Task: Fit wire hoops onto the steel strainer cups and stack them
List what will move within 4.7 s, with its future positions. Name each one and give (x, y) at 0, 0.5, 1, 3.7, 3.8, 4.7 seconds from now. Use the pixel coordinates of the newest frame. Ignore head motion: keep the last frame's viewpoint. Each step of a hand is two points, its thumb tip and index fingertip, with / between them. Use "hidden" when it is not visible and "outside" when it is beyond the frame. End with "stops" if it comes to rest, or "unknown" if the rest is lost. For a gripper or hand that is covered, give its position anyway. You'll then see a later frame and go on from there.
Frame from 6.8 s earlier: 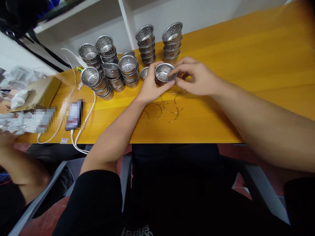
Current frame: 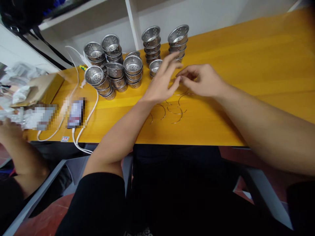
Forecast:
perforated steel strainer cup: (178, 35) (178, 35) (181, 35) (170, 74) (170, 75) (168, 73)
left hand: (177, 78)/(183, 68) (173, 90)/(179, 86) (169, 89)/(172, 82) (176, 81)/(170, 63) stops
right hand: (173, 79)/(177, 80) (182, 51)/(185, 30) (176, 47)/(183, 46) unknown

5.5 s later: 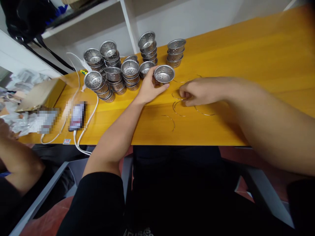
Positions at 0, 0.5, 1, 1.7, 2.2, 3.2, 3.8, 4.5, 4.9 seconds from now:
thin curved wire hoop: hidden hidden hidden hidden hidden (178, 96) (175, 96) (179, 70) (174, 68)
left hand: (166, 86)/(161, 67) (166, 88)/(162, 69) (166, 89)/(161, 66) (169, 88)/(160, 71) (170, 90)/(161, 72) (170, 89)/(162, 68) (168, 90)/(161, 70) (166, 86)/(160, 66) (173, 88)/(165, 69)
right hand: (184, 102)/(186, 101) (185, 106)/(187, 105) (186, 90)/(188, 88) (185, 97)/(178, 96) (183, 103)/(183, 104) (186, 102)/(187, 98) (182, 105)/(188, 101) (182, 73)/(181, 76) (172, 70)/(172, 72)

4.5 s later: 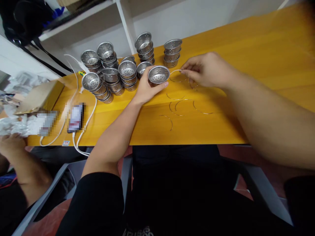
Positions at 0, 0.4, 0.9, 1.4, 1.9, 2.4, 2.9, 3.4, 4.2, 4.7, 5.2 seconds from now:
perforated steel strainer cup: (158, 75) (164, 79) (167, 79) (164, 79) (166, 79) (166, 79) (165, 78) (164, 77) (164, 76) (162, 62) (146, 64)
thin curved wire hoop: (176, 70) (171, 68) (172, 71) (170, 74) (168, 78) (167, 78) (168, 70) (168, 70) hidden hidden hidden
left hand: (163, 86)/(157, 67) (170, 88)/(163, 69) (177, 88)/(169, 65) (170, 86)/(167, 68) (172, 91)/(167, 71) (172, 89)/(167, 68) (170, 86)/(164, 67) (170, 83)/(165, 64) (172, 83)/(163, 61) (169, 92)/(168, 83) (170, 93)/(170, 85)
right hand: (179, 73)/(178, 75) (169, 70)/(169, 72) (165, 72)/(166, 71) unknown

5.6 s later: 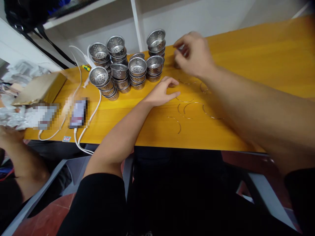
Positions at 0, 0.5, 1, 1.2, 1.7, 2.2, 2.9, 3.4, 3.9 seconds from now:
perforated steel strainer cup: (183, 48) (189, 50) (190, 51) (194, 51) (204, 38) (177, 75) (173, 75) stops
left hand: (176, 94)/(177, 86) (176, 93)/(176, 86) (176, 93)/(177, 86) (175, 93)/(177, 85) (176, 90)/(174, 75) (179, 87)/(173, 69) (178, 86)/(170, 69) (181, 84)/(174, 70) (179, 87)/(171, 71)
right hand: (157, 65)/(163, 59) (184, 60)/(194, 56) (182, 62)/(194, 58) (183, 60)/(191, 49) (193, 51)/(204, 23) (176, 82)/(179, 62) (187, 109)/(186, 103) (190, 105)/(189, 102) (189, 106)/(192, 103)

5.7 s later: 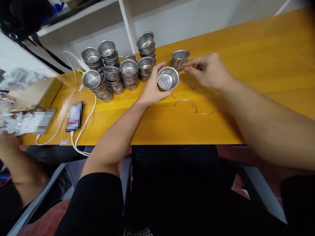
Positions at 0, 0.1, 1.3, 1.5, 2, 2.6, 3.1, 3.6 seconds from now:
thin curved wire hoop: hidden (179, 65) (180, 65) (180, 65) (181, 65) (179, 64) (173, 73) (171, 79)
left hand: (173, 88)/(166, 65) (172, 88)/(166, 66) (172, 86)/(165, 65) (174, 85)/(168, 64) (173, 88)/(167, 67) (172, 86)/(167, 68) (177, 94)/(170, 70) (176, 89)/(171, 75)

